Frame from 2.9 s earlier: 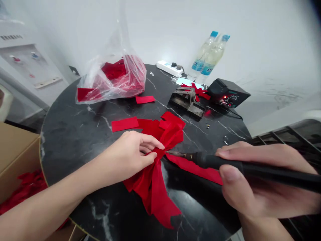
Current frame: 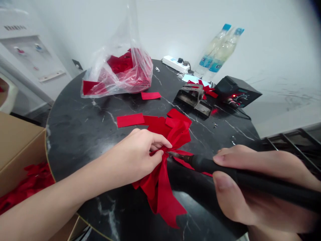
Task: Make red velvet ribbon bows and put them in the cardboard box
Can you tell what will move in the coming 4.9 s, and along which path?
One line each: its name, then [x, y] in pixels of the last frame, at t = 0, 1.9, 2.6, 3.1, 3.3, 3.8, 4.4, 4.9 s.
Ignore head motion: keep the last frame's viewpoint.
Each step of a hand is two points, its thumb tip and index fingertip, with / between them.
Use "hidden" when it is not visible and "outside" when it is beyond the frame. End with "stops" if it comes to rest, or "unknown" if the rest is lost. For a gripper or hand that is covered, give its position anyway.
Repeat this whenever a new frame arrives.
red velvet ribbon bow: [165, 150] [166, 151] [166, 149] [165, 149] [166, 149] [170, 152] [200, 175] [211, 162]
black soldering iron: hidden hidden [229, 96] [219, 95] [216, 94] [222, 95] stops
left hand: [162, 152]/[174, 151] [161, 152]/[171, 149] [162, 153]/[170, 148] [160, 155]/[168, 148] [160, 155]/[165, 143] [167, 157]/[168, 144] [201, 175]/[191, 145] [143, 226]/[142, 210]

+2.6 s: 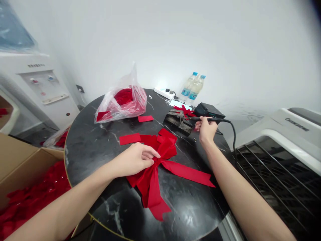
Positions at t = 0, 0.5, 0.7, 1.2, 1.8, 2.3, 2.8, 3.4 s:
red velvet ribbon bow: [157, 160] [157, 160] [157, 160] [160, 162] [172, 169] [179, 163] [169, 169] [170, 170]
black soldering iron: [202, 119] [195, 118] [193, 118] [196, 118] stops
left hand: [154, 163]/[160, 159] [153, 164]/[159, 159] [153, 164]/[157, 155] [158, 165]/[158, 156] [171, 167]/[169, 155] [143, 201]/[141, 199] [114, 222]/[120, 190] [110, 200]/[115, 147]
right hand: [202, 114]/[199, 118] [190, 115]/[189, 117] [188, 115]/[187, 116] [188, 116]/[186, 118] [189, 173]/[178, 162] [194, 164]/[191, 161] [185, 173]/[183, 168] [191, 177]/[191, 173]

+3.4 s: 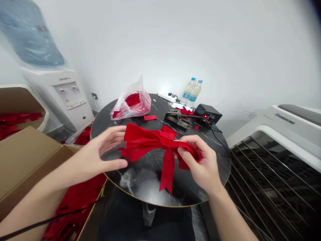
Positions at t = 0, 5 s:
left hand: [126, 159]/[128, 130] [48, 188]/[49, 190]

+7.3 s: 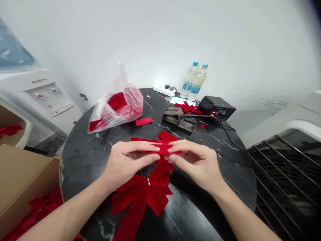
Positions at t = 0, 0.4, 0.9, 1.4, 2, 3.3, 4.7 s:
red velvet ribbon bow: [149, 183] [149, 183] [149, 183] [149, 183] [149, 183] [149, 183] [158, 161]
short red velvet strip: [164, 149] [162, 151] [162, 153] [162, 156] [161, 157] [159, 201] [161, 178]
left hand: [159, 158]/[160, 148] [159, 155]/[160, 147] [160, 157]/[160, 147] [159, 157]/[161, 150] [160, 159]/[161, 153] [154, 202]/[151, 203] [163, 184]/[156, 182]
right hand: [171, 156]/[169, 152] [165, 158]/[163, 141] [165, 156]/[162, 154] [163, 160]/[160, 157] [164, 159]/[160, 164] [167, 208]/[174, 222] [164, 197]/[159, 201]

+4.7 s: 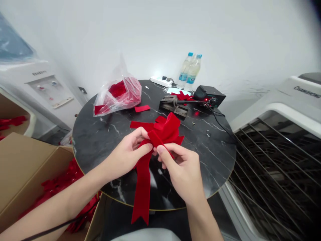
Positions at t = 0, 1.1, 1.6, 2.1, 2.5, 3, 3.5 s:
red velvet ribbon bow: [155, 142] [159, 145] [158, 147] [160, 150] [158, 157] [158, 167] [158, 162]
short red velvet strip: [155, 139] [159, 145] [157, 148] [160, 151] [158, 157] [158, 166] [156, 161]
left hand: [157, 143]/[152, 144] [157, 141]/[155, 140] [154, 147]/[153, 142] [156, 150]/[154, 143] [155, 153]/[150, 148] [154, 165]/[158, 154] [153, 163]/[152, 162]
right hand: [157, 148]/[154, 154] [162, 152]/[163, 157] [160, 157]/[163, 158] [163, 158]/[167, 165] [164, 161]/[170, 168] [163, 167]/[169, 172] [160, 163]/[167, 171]

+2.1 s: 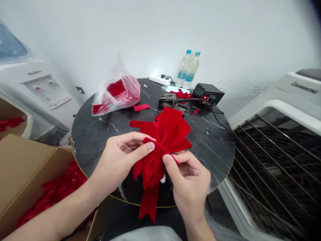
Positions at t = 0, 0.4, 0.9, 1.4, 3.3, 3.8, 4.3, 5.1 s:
red velvet ribbon bow: [160, 149] [158, 155] [157, 164] [156, 160] [150, 168] [155, 169] [160, 176] [156, 178]
short red velvet strip: [160, 149] [158, 155] [158, 164] [156, 159] [160, 172] [155, 167] [161, 175] [155, 176]
left hand: [156, 148]/[153, 142] [154, 151]/[150, 146] [154, 163]/[158, 152] [153, 162]/[152, 160] [152, 167]/[155, 162] [160, 167]/[156, 160] [161, 173]/[152, 161] [160, 184]/[159, 159]
right hand: [163, 156]/[168, 163] [164, 159]/[170, 166] [163, 164]/[169, 170] [160, 161]/[167, 168] [185, 184]/[179, 184] [173, 195]/[161, 187] [181, 191]/[163, 199] [164, 182]/[162, 184]

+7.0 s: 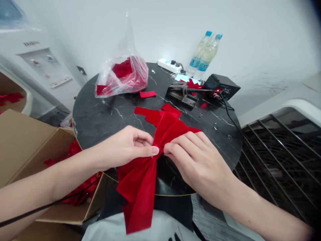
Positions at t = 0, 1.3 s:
red velvet ribbon bow: [158, 150] [145, 137]
short red velvet strip: [159, 149] [145, 135]
left hand: [161, 156]/[152, 155] [143, 139]/[149, 115]
right hand: [172, 150]/[169, 152] [197, 193]/[197, 199]

